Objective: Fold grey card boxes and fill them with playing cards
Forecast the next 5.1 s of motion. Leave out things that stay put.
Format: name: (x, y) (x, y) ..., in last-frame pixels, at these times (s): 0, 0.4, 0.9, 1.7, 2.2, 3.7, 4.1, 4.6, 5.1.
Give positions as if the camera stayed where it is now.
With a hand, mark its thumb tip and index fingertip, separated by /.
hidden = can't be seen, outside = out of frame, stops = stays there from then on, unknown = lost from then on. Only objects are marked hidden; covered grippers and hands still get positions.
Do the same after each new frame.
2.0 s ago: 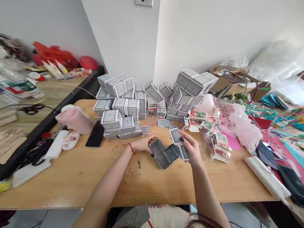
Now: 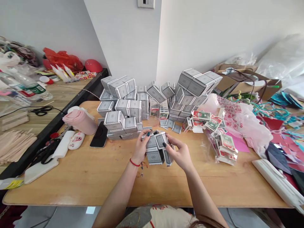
partly folded grey playing-card box: (158, 148) (157, 148) (157, 149) (154, 149) (154, 149) (154, 149) (161, 150) (166, 151) (166, 150)
right hand: (165, 146)/(166, 135) (165, 145)/(165, 135) (164, 145)/(164, 135) (161, 145)/(163, 136) (161, 145)/(162, 137) (159, 146)/(161, 139) (166, 149)/(167, 138) stops

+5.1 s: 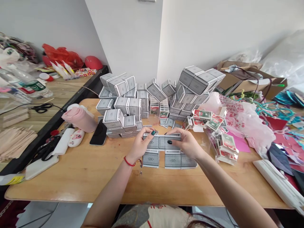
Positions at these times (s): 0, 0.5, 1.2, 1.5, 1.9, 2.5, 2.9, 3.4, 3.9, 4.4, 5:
partly folded grey playing-card box: (165, 149) (165, 150) (164, 151) (164, 151) (164, 151) (150, 139) (151, 137) (156, 134) (158, 136) (157, 137) (158, 145)
left hand: (154, 134)/(153, 135) (154, 134)/(154, 135) (153, 133)/(154, 136) (154, 134)/(154, 136) (155, 134)/(155, 136) (140, 126)/(141, 129) (137, 127)/(139, 129) (138, 132)/(140, 130) (138, 135)/(140, 132) (139, 137)/(140, 132) (143, 143)/(145, 141)
right hand: (170, 142)/(168, 137) (170, 142)/(166, 137) (170, 142)/(164, 135) (170, 143)/(164, 135) (169, 143)/(164, 137) (184, 133)/(182, 138) (168, 148)/(163, 144) (168, 147)/(173, 136) (170, 143)/(177, 138) (169, 144)/(175, 139) (171, 144)/(171, 145)

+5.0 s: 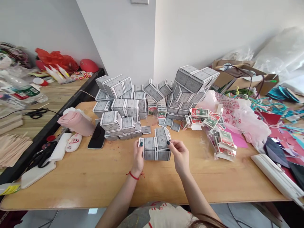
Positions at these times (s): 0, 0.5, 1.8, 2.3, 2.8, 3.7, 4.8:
left hand: (142, 144)/(144, 142) (149, 146)/(146, 142) (147, 146)/(146, 141) (148, 147)/(147, 142) (148, 148)/(147, 142) (147, 150)/(149, 146) (146, 152)/(149, 146)
right hand: (170, 143)/(170, 144) (167, 154)/(168, 152) (169, 151)/(172, 152) (169, 151)/(173, 153) (171, 152)/(170, 151) (169, 150)/(171, 153) (169, 153)/(168, 153)

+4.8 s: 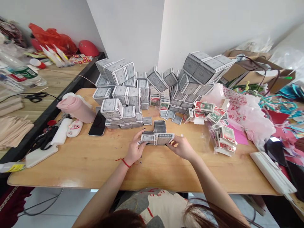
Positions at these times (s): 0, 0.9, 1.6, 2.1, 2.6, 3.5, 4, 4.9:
partly folded grey playing-card box: (158, 135) (159, 136) (159, 135) (158, 135) (159, 131) (163, 130) (164, 132) (167, 130)
left hand: (146, 143)/(149, 137) (146, 143)/(150, 139) (147, 143)/(151, 140) (149, 145)/(149, 135) (154, 143)/(150, 131) (158, 144)/(156, 134) (160, 143)/(156, 132) (159, 142)/(162, 135)
right hand: (168, 145)/(167, 145) (168, 144)/(166, 146) (168, 143)/(167, 145) (167, 143)/(166, 145) (167, 145)/(178, 129) (162, 142)/(185, 129) (163, 141)/(188, 131) (162, 142)/(181, 126)

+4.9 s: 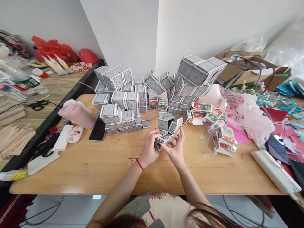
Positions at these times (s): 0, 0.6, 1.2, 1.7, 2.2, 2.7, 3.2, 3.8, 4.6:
partly folded grey playing-card box: (166, 132) (166, 131) (167, 133) (164, 135) (165, 135) (167, 140) (167, 139) (167, 135) (167, 135)
left hand: (160, 144)/(162, 137) (159, 144)/(162, 137) (167, 154)/(165, 137) (160, 149)/(153, 129) (157, 150)/(161, 135) (157, 154)/(160, 138) (156, 151)/(159, 135) (160, 153)/(159, 132) (159, 152)/(160, 135)
right hand: (162, 145)/(180, 128) (167, 140)/(180, 128) (164, 141)/(182, 129) (172, 137)/(178, 133) (174, 138)/(173, 140) (171, 157)/(169, 157) (166, 148)/(166, 146) (165, 144)/(166, 139) (168, 143)/(166, 136)

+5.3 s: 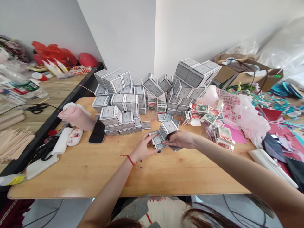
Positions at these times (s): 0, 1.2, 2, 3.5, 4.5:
left hand: (158, 152)/(158, 135) (160, 152)/(158, 134) (161, 151)/(159, 133) (158, 145)/(158, 134) (160, 148)/(157, 134)
right hand: (170, 142)/(165, 136) (169, 142)/(166, 137) (169, 142)/(165, 137) (171, 132)/(170, 131) (174, 140)/(173, 143)

